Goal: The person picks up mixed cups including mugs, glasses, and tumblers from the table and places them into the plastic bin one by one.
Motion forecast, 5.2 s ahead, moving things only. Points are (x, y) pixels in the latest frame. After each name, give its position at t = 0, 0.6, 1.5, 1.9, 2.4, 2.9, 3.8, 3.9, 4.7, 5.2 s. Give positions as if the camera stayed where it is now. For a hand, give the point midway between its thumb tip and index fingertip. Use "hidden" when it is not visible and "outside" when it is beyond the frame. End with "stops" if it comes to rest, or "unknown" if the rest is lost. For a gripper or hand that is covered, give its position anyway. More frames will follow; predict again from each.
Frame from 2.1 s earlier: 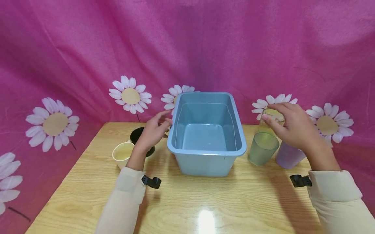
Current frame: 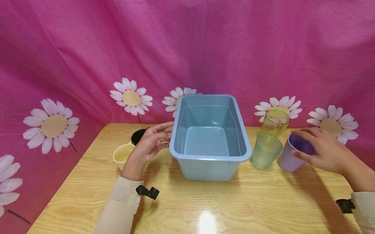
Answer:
purple plastic cup: (296, 152) (296, 153) (300, 153) (307, 148) (316, 139) (318, 128) (310, 116) (308, 115) (285, 112) (274, 114)
right hand: (290, 142) (289, 144) (291, 143) (296, 138) (302, 128) (303, 117) (288, 106) (284, 107) (263, 105) (253, 105)

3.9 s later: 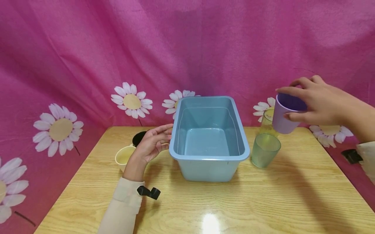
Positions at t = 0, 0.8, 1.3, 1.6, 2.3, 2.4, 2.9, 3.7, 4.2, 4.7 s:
purple plastic cup: (289, 113) (267, 110) (258, 111) (251, 112) (235, 116) (233, 118) (227, 128) (221, 138) (219, 142) (219, 144)
right hand: (280, 106) (259, 105) (249, 105) (242, 108) (226, 114) (225, 116) (220, 125) (214, 135) (213, 139) (214, 144)

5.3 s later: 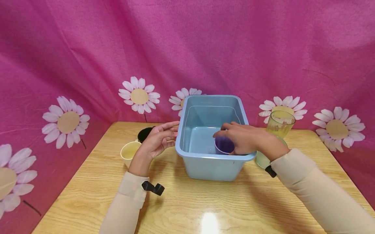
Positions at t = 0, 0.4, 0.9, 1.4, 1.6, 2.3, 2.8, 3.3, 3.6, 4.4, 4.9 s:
frosted pale blue-green tumbler: (262, 161) (262, 161) (262, 161) (262, 161) (262, 161) (262, 161) (262, 161) (262, 161) (262, 161) (268, 155) (267, 155)
right hand: (221, 146) (221, 147) (221, 147) (222, 142) (223, 138) (237, 127) (255, 133) (262, 139) (264, 142) (264, 144) (263, 145)

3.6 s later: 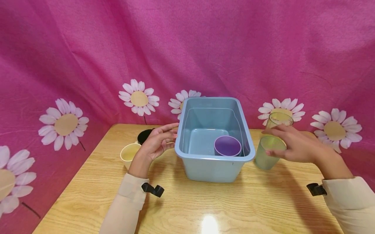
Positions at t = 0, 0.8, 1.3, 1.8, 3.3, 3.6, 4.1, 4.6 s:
frosted pale blue-green tumbler: (270, 153) (269, 153) (268, 152) (270, 153) (274, 150) (275, 149) (274, 145) (275, 138)
right hand: (263, 143) (263, 145) (262, 146) (263, 147) (265, 144) (267, 141) (269, 136) (270, 132)

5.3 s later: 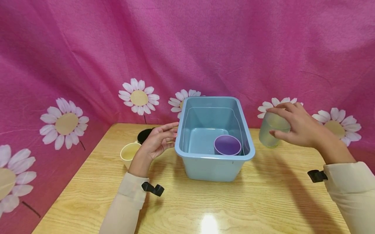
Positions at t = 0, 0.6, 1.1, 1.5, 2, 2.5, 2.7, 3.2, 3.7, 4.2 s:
frosted pale blue-green tumbler: (274, 129) (272, 119) (269, 110) (260, 104) (250, 102) (240, 106) (236, 109) (230, 116) (224, 120) (222, 123)
right hand: (269, 122) (267, 112) (263, 104) (255, 99) (244, 97) (235, 100) (231, 103) (224, 111) (220, 116) (217, 120)

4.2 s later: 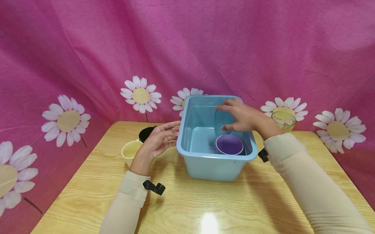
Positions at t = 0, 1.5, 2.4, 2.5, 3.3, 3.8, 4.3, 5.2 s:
frosted pale blue-green tumbler: (224, 122) (223, 127) (224, 129) (224, 129) (224, 131) (224, 131) (224, 129) (227, 129)
right hand: (219, 119) (222, 127) (222, 131) (222, 131) (222, 132) (222, 131) (222, 130) (236, 117)

